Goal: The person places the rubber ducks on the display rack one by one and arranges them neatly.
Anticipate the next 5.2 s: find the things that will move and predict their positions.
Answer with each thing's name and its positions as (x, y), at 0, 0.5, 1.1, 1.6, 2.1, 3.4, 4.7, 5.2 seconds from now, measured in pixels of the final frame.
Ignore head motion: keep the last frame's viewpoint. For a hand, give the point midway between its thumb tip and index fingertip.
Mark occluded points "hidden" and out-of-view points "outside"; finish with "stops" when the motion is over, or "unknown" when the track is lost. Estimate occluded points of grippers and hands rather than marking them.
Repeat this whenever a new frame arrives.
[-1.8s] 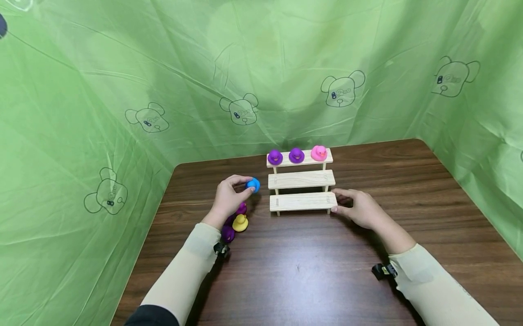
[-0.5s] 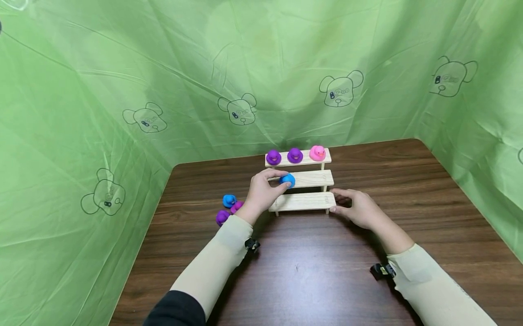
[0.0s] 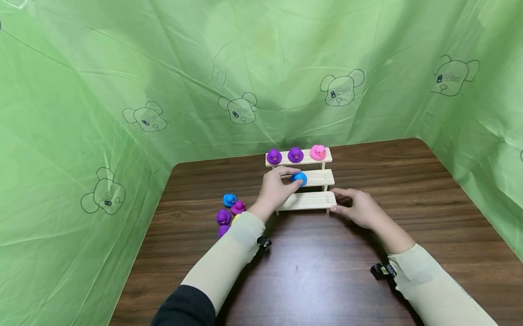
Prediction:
blue rubber duck: (300, 179) (314, 178) (321, 176) stops
left hand: (301, 176) (317, 175) (324, 173) (325, 173) (326, 173) (306, 174) (231, 186) (230, 192)

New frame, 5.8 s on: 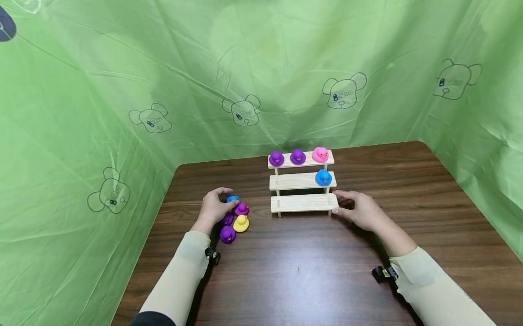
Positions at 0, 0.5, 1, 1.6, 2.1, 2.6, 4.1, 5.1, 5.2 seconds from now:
blue rubber duck: (233, 201) (234, 201) (234, 200) (232, 197) (239, 189) (254, 185) (290, 183) (301, 180) (301, 180)
left hand: (233, 197) (234, 201) (233, 201) (229, 193) (238, 186) (253, 182) (291, 180) (304, 177) (304, 177)

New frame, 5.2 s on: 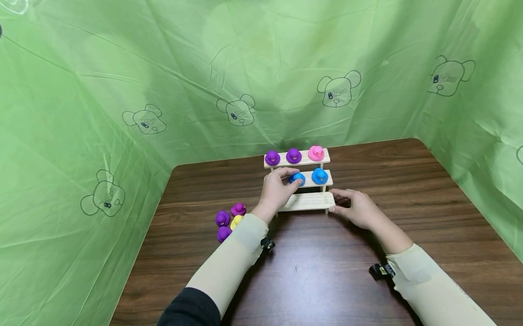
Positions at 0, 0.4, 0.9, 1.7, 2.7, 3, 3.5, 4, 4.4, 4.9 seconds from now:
left hand: (300, 176) (300, 176) (299, 176) (270, 181) (225, 200) (222, 206) (223, 215) (223, 218) (220, 217) (219, 214)

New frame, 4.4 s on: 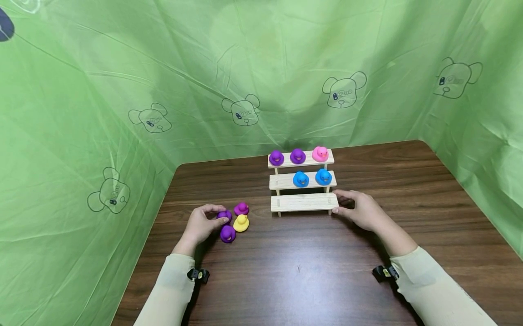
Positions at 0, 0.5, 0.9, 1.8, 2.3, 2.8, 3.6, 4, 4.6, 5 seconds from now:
purple rubber duck: (224, 216) (223, 214) (224, 212) (228, 202) (239, 194) (257, 187) (277, 181) stops
left hand: (224, 216) (222, 213) (222, 210) (225, 199) (237, 191) (256, 183) (276, 177) stops

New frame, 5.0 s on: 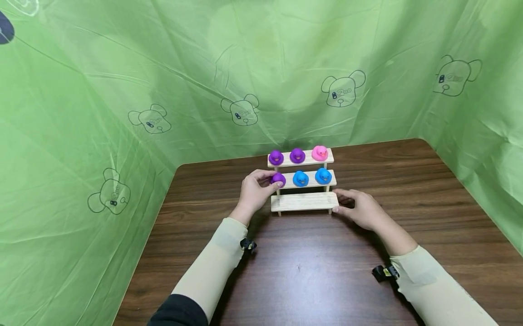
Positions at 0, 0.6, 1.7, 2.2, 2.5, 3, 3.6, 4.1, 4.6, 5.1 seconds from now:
purple rubber duck: (230, 234) (230, 234) (228, 234) (229, 234) (228, 233) (229, 228) (238, 220) (258, 213) (280, 208) (298, 204)
left hand: (278, 178) (253, 184) (231, 233) (228, 236) (227, 237) (227, 230) (237, 222) (258, 214) (279, 208) (298, 205)

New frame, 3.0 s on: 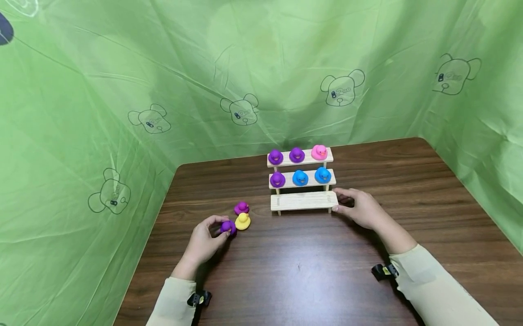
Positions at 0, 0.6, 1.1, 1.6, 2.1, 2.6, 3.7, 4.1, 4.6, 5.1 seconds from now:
purple rubber duck: (229, 227) (238, 220) (258, 212) (279, 207) (298, 203) (313, 201) (328, 199) stops
left hand: (227, 229) (237, 221) (258, 213) (278, 207) (298, 204) (313, 201) (330, 198) (328, 197) (325, 198) (315, 202)

